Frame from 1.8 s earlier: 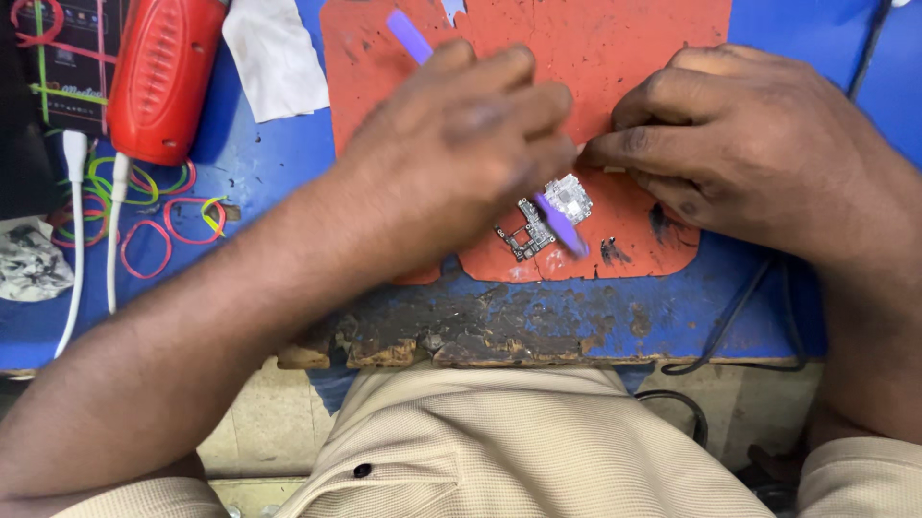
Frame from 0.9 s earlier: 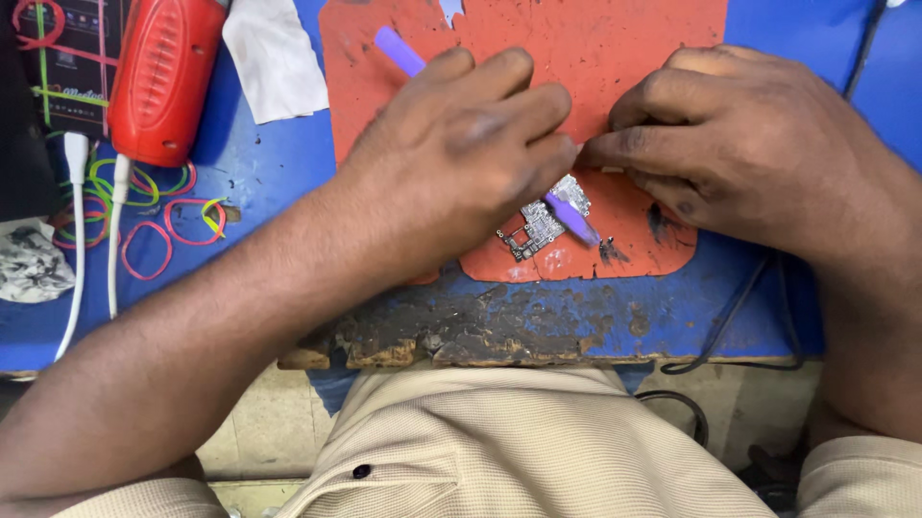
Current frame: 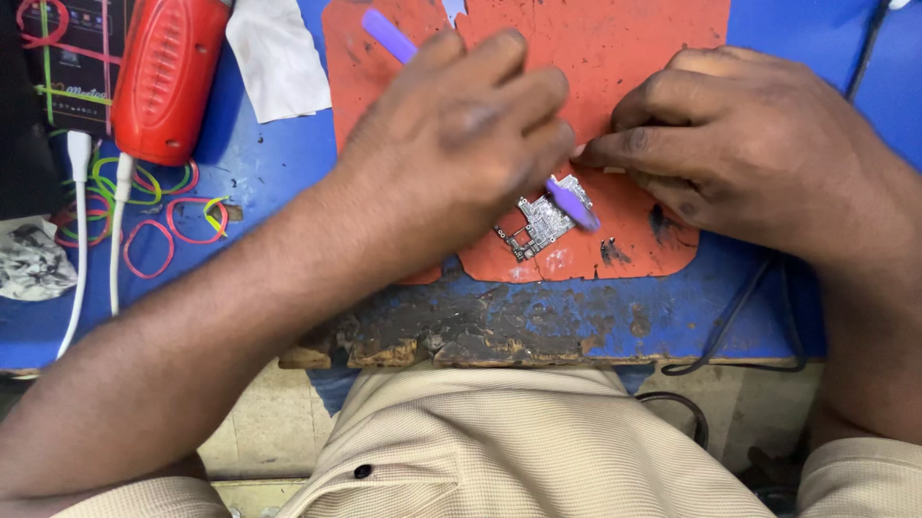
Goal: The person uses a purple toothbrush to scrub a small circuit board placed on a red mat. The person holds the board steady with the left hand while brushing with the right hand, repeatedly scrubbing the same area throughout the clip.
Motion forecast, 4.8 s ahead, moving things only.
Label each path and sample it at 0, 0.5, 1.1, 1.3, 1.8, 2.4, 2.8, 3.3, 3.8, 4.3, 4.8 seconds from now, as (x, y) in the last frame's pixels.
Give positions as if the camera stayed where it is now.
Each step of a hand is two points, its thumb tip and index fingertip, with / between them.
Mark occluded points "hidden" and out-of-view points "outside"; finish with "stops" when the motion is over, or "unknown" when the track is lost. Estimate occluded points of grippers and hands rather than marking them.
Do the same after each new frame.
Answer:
purple toothbrush: (558, 191) (545, 165) (545, 165) (544, 156) (542, 167) (544, 209) (522, 175) (544, 232) (518, 191) (540, 229) (521, 193)
left hand: (542, 156)/(531, 142) (526, 146)/(510, 140) (517, 137)/(499, 131) (509, 140)/(493, 134) (508, 149)/(493, 140) (539, 158)/(527, 154) (512, 156)/(493, 151) (531, 188)/(528, 176) (508, 164)/(488, 162) (519, 193)/(527, 177) (521, 165)/(500, 159)

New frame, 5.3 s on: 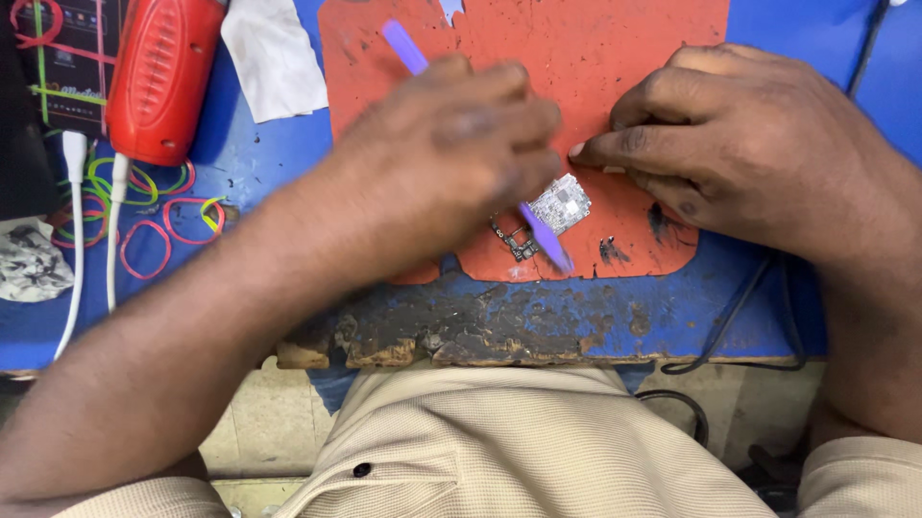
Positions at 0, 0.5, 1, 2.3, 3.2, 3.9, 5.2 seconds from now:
purple toothbrush: (534, 223) (524, 190) (527, 193) (538, 163) (530, 178) (518, 183) (516, 190)
left hand: (515, 182)/(531, 172) (520, 156)/(496, 155) (520, 162)/(503, 156) (530, 144)/(505, 128) (525, 153)/(512, 142) (509, 159)/(488, 149) (502, 162)/(479, 160)

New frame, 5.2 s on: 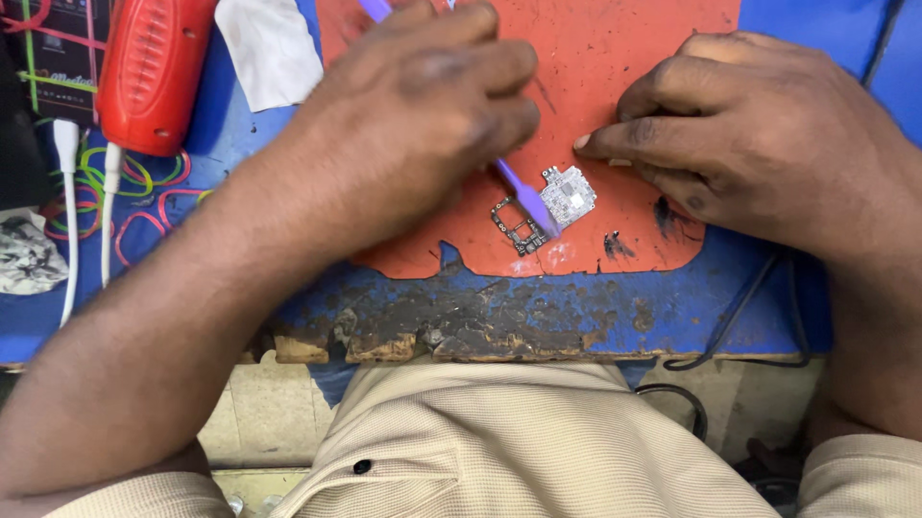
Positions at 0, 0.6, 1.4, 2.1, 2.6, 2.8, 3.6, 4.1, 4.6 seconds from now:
purple toothbrush: (517, 184) (527, 205) (514, 182) (524, 201) (512, 177) (533, 203) (524, 164) (551, 198) (535, 165)
left hand: (503, 155)/(479, 153) (514, 166)/(514, 157) (498, 151)/(469, 153) (503, 162)/(491, 156) (508, 145)/(487, 143) (505, 166)/(484, 160) (506, 147)/(490, 137) (520, 154)/(518, 146) (515, 152)/(509, 137)

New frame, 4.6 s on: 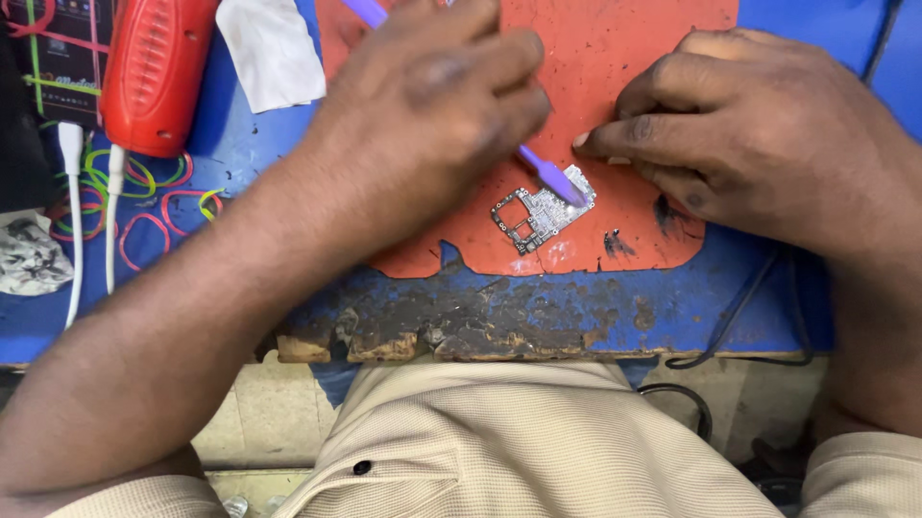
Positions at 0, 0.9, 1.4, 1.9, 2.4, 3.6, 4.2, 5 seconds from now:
purple toothbrush: (537, 163) (538, 157) (562, 180) (540, 154) (552, 142) (540, 188) (537, 184) (513, 161)
left hand: (517, 150)/(511, 134) (520, 141)/(508, 123) (555, 149)/(538, 138) (512, 129)/(498, 119) (523, 122)/(509, 116) (518, 156)/(516, 149) (508, 148)/(497, 143) (478, 143)/(481, 136)
right hand: (667, 191)/(592, 149) (667, 189)/(590, 144) (663, 182)/(591, 146) (659, 184)/(590, 144) (645, 130)/(614, 111) (647, 132)/(615, 101) (652, 120)/(612, 89) (637, 119)/(605, 96)

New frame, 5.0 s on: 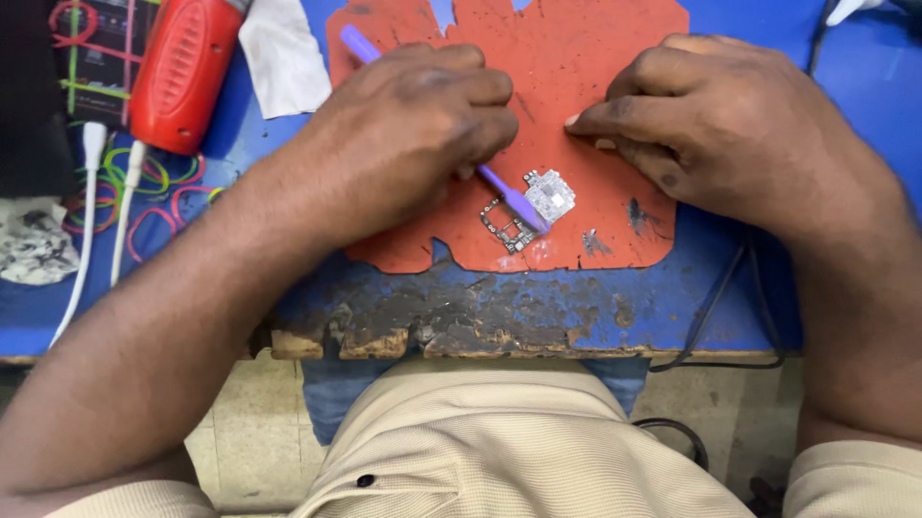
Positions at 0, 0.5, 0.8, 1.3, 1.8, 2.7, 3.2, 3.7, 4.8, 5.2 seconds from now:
purple toothbrush: (503, 189) (490, 177) (499, 178) (518, 204) (523, 222) (522, 236) (528, 230) (527, 221) (516, 199) (514, 197)
left hand: (471, 173)/(473, 167) (481, 165)/(485, 156) (489, 162)/(489, 149) (493, 180)/(495, 174) (489, 191)/(493, 185) (487, 204)/(483, 197) (487, 199)/(491, 191) (491, 204)/(488, 195) (491, 189)/(487, 185) (485, 185)/(480, 178)
right hand: (611, 149)/(582, 130) (644, 118)/(619, 102) unknown

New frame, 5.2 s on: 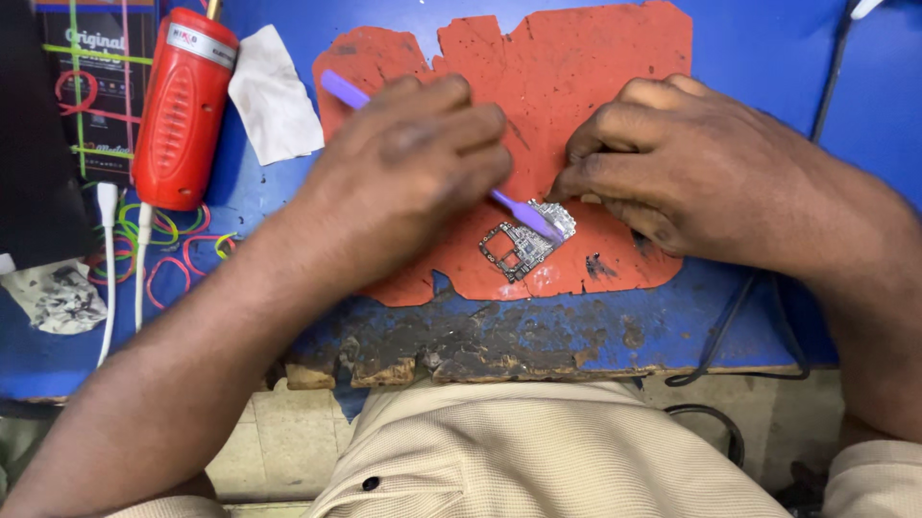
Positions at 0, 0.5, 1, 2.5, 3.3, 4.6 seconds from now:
purple toothbrush: (511, 206) (521, 224) (519, 218) (499, 213) (529, 239) (515, 207)
left hand: (483, 195)/(477, 189) (491, 206)/(493, 197) (502, 200)/(491, 195) (483, 206)/(470, 202) (490, 215)/(484, 206) (484, 195)/(489, 191)
right hand: (633, 224)/(572, 198) (634, 223)/(571, 194) (632, 223)/(568, 192) (637, 227)/(571, 193) (634, 220)/(574, 190) (618, 210)/(567, 183)

